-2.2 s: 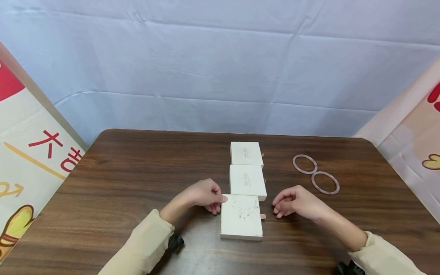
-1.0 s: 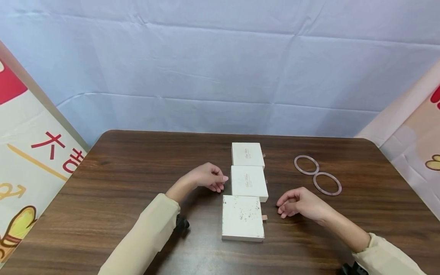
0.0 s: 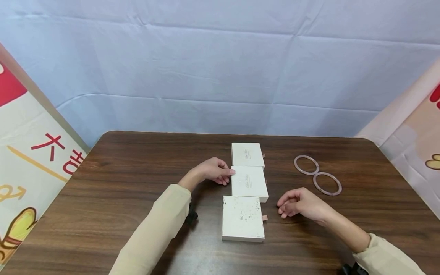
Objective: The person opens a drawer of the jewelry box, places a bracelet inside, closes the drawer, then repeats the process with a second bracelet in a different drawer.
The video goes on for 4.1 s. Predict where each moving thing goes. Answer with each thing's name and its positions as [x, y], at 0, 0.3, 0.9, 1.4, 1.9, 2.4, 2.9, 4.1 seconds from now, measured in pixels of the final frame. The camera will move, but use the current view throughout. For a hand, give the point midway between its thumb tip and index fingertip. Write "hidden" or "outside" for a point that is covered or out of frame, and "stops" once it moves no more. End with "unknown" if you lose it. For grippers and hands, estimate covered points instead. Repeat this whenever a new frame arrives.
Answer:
right hand: [285, 207] [285, 207] [285, 207] [283, 204] [280, 195] [274, 186] [270, 183] [271, 183]

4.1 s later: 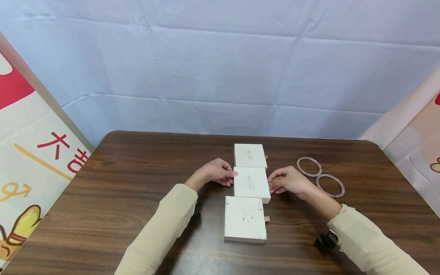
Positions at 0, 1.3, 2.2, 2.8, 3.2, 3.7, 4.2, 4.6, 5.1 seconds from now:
jewelry box drawer with black lining: hidden [268, 183] [270, 184] [272, 184] [274, 184] [277, 185] [280, 185] stops
right hand: [273, 184] [275, 184] [279, 183] [281, 183] [286, 183] [292, 184] [296, 185] [298, 186] [302, 185]

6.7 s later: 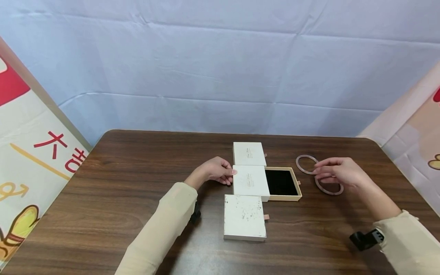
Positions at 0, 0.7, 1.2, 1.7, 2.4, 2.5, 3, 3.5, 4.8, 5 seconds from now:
pale pink bangle bracelet: [329, 183] [329, 183] [329, 183] [329, 183] [330, 184] [330, 184] [329, 184] [327, 184] [304, 176] [298, 177]
right hand: [319, 168] [336, 164] [340, 169] [338, 174] unknown

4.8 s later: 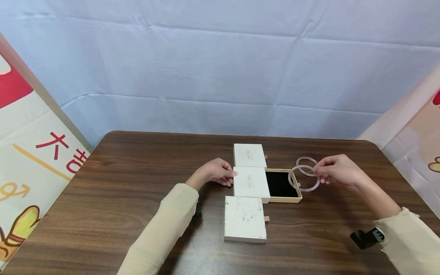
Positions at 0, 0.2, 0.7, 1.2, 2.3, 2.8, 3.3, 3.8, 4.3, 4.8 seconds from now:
pale pink bangle bracelet: [304, 178] [299, 179] [290, 181] [283, 182] [282, 183] [276, 184] stops
right hand: [318, 173] [313, 173] [304, 175] [298, 175] [298, 176] [298, 176] [302, 175] [303, 178] [302, 181] [300, 184]

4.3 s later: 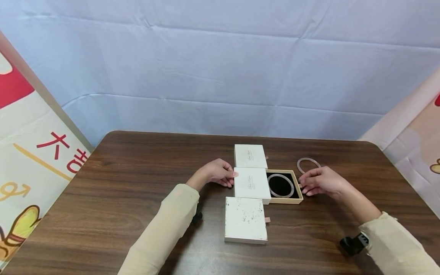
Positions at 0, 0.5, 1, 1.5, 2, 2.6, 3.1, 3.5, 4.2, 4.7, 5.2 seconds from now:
jewelry box drawer with black lining: [283, 186] [284, 186] [283, 186] [282, 186] [282, 186] [281, 186] [278, 186] [277, 186] stops
right hand: [303, 182] [301, 185] [301, 185] [299, 185] [298, 185] [298, 184] [293, 184] [291, 184] [288, 183] [286, 183] [284, 183]

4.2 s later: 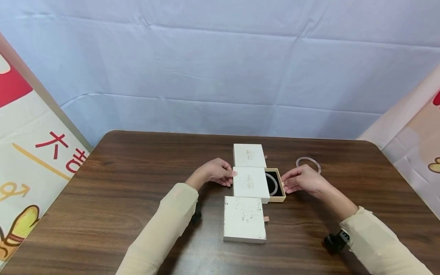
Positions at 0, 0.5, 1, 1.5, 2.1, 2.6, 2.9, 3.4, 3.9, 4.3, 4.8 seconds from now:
right hand: [287, 182] [285, 182] [283, 182] [280, 182] [277, 182] [274, 182] stops

